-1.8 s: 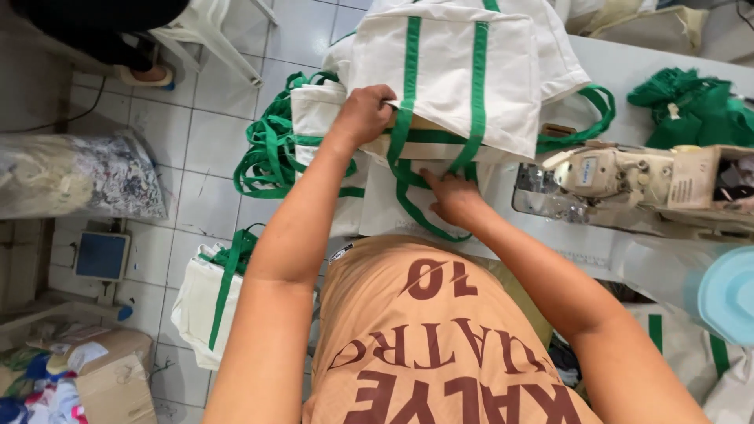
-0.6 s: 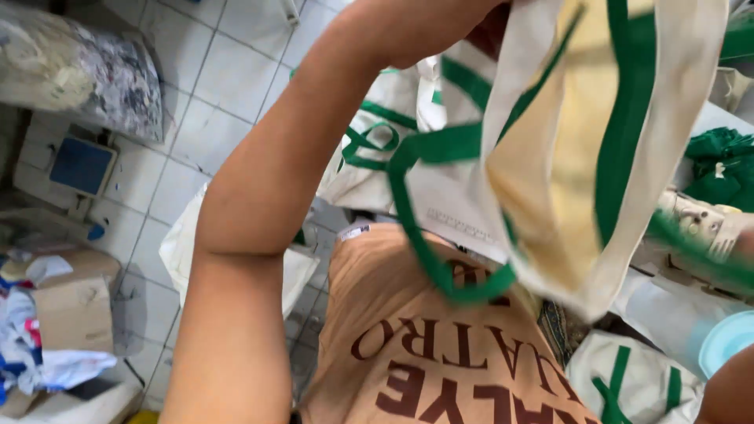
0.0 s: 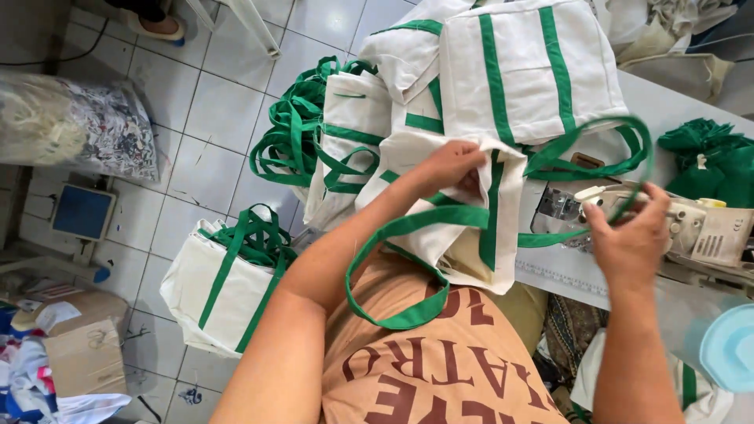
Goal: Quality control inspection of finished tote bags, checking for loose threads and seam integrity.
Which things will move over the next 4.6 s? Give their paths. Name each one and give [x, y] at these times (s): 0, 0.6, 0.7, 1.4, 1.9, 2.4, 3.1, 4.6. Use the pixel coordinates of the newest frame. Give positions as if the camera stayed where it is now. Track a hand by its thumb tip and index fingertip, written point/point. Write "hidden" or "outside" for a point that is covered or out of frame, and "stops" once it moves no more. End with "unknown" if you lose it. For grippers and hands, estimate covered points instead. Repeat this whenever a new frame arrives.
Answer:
white tote bag with green handles: [442, 212] [454, 201] [456, 197] [444, 186] [443, 183] [439, 201] [436, 205] [440, 210]
white tote bag with green handles: [403, 57] [418, 32] [418, 31] [424, 15] outside [348, 95] [563, 67] [554, 126]
left hand: [485, 164]/[481, 172] [431, 65]/[418, 41] [430, 64]/[414, 41] outside/[372, 15] outside/[395, 19] [275, 101]/[287, 114] [486, 75]/[480, 83] [494, 220]/[493, 220]
right hand: [581, 206]/[629, 187] [541, 207]/[552, 195] [536, 220]/[547, 212] [515, 233]/[514, 233] [495, 238]/[500, 231] [477, 269]/[478, 247] [451, 277]/[450, 251] [490, 235]/[486, 229]

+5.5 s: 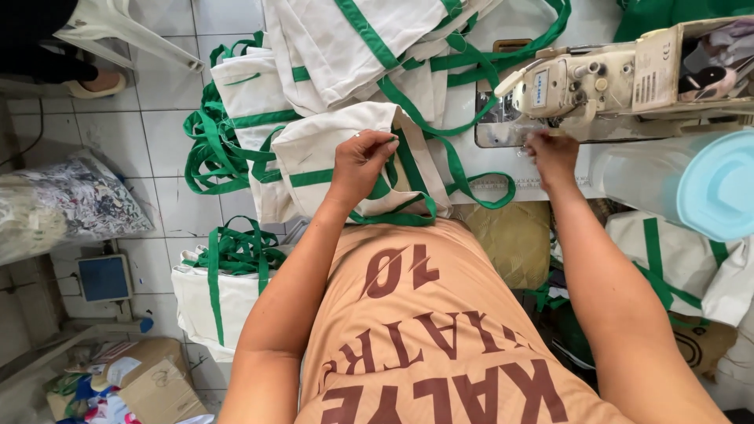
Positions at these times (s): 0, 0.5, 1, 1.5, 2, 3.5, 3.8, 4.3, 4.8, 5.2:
white tote bag with green handles: [348, 165] [343, 162] [340, 160] [338, 157] [338, 155] [343, 150] stops
left hand: [392, 142]/[395, 139] [406, 154]/[406, 145] [404, 150]/[403, 140] [406, 150]/[402, 132] [401, 146]/[401, 131] [406, 146]/[406, 132] [407, 146]/[407, 133] stops
right hand: [527, 135]/[528, 140] [416, 147]/[414, 129] [407, 141]/[403, 135] [406, 141]/[402, 137] [401, 144]/[403, 132] [412, 144]/[410, 144] stops

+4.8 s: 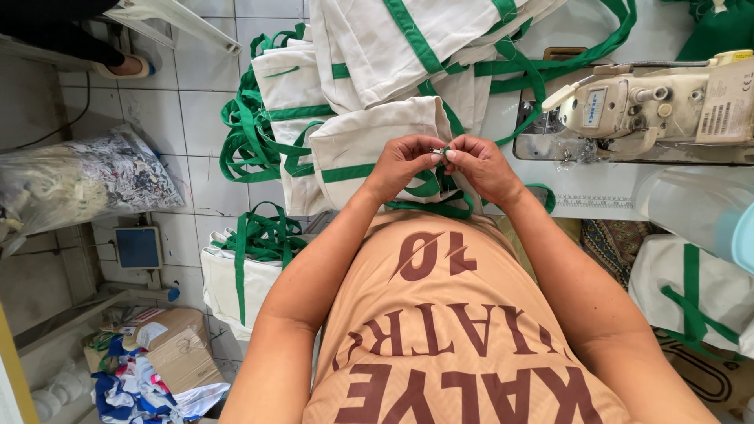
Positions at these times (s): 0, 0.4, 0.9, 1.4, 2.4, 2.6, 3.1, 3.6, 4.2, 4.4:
small metal zipper slider: [439, 151] [440, 152] [443, 151] [444, 151] [448, 150] [449, 153] [452, 162] [445, 158] hidden hidden
left hand: [444, 156]/[446, 141] [447, 158]/[450, 142] [448, 155]/[451, 141] [446, 153]/[449, 142] [445, 154]/[451, 140] [444, 154]/[452, 150] [444, 162]/[456, 148] [437, 155]/[442, 155] [438, 159]/[438, 158] [434, 155]/[436, 158]
right hand: [448, 151]/[446, 152] [448, 150]/[446, 151] [449, 150]/[448, 149] [450, 150]/[448, 149] [453, 150]/[452, 150] [453, 152]/[453, 151] [456, 154]/[457, 154] [451, 160]/[451, 151] [442, 162]/[443, 161] [438, 163]/[439, 162]

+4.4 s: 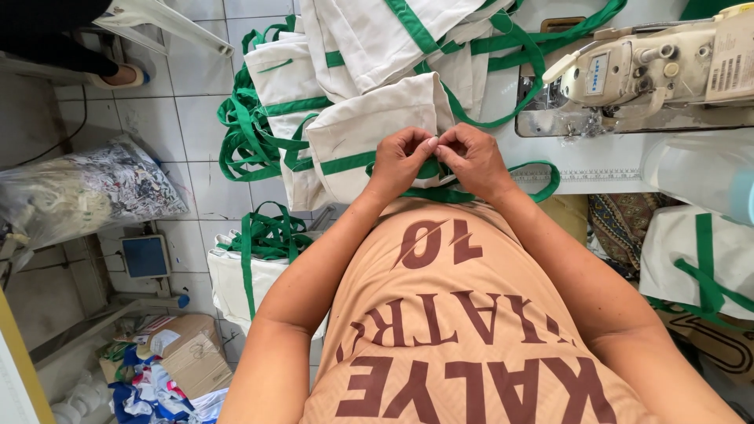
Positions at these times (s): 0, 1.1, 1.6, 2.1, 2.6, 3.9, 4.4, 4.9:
left hand: [434, 139]/[436, 142] [427, 137]/[428, 143] [427, 135]/[426, 142] [422, 136]/[423, 141] [429, 132]/[429, 140] [397, 140]/[403, 147] [403, 133]/[407, 140] [408, 145]/[410, 149]
right hand: [438, 147]/[439, 146] [433, 148]/[432, 150] [432, 144]/[435, 155] [431, 141]/[430, 150] [436, 143]/[437, 151] [408, 149]/[409, 158] [411, 146]/[414, 157] [415, 143]/[415, 150]

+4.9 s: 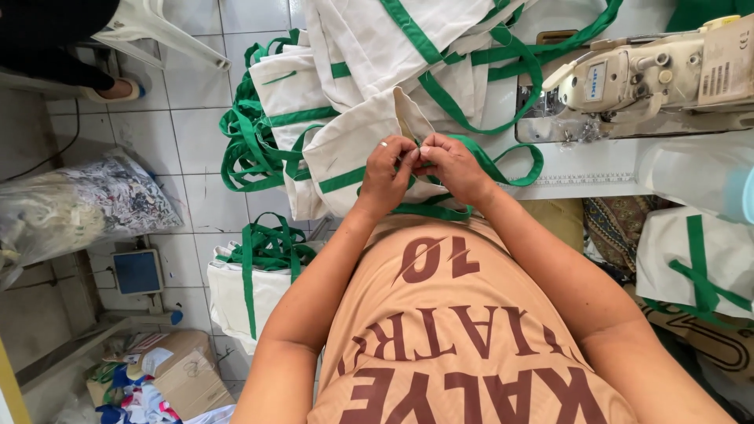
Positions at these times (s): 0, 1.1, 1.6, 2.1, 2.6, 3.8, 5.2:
small metal zipper slider: hidden [418, 149] [426, 151] [430, 148] [420, 146] hidden [403, 148]
left hand: [415, 151]/[417, 155] [414, 151]/[417, 140] [421, 148]/[424, 142] [425, 146]/[428, 137] [418, 148]/[419, 141] [400, 157]/[404, 156] [397, 146]/[399, 155]
right hand: [421, 149]/[420, 156] [419, 143]/[414, 140] [421, 139]/[418, 138] [422, 136]/[422, 133] [426, 140]/[422, 133] [411, 154]/[413, 156] [409, 154]/[412, 157]

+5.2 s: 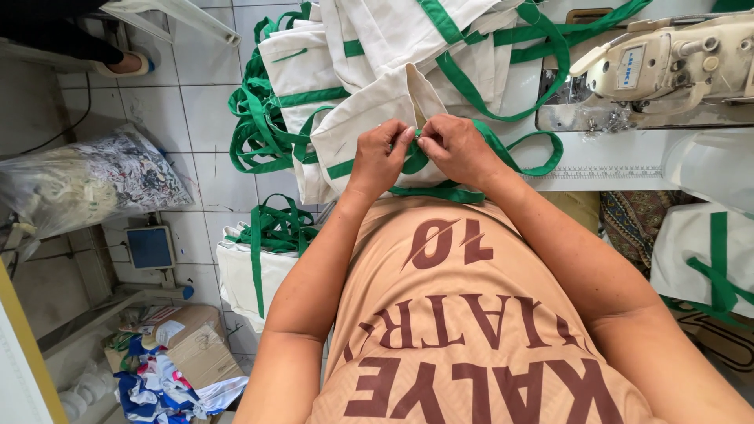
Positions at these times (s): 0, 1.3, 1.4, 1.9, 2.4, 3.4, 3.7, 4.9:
white tote bag with green handles: [379, 127] [378, 146] [381, 135] [365, 166] [208, 236] [254, 289] stops
white tote bag with green handles: [430, 24] [430, 24] [430, 24] [430, 24] [430, 24] outside outside [425, 36]
left hand: [411, 131]/[413, 141] [410, 123]/[409, 140] [394, 120]/[396, 138] [306, 163]/[316, 180] [184, 364]/[187, 342] [327, 241]/[317, 236] [320, 199]/[309, 188] [366, 23]/[400, 62]
right hand: [423, 140]/[426, 143] [443, 165]/[446, 169] [444, 170]/[450, 173] [420, 206]/[418, 125] [261, 299]/[250, 295] [469, 33]/[479, 34] [472, 17]/[479, 31] outside

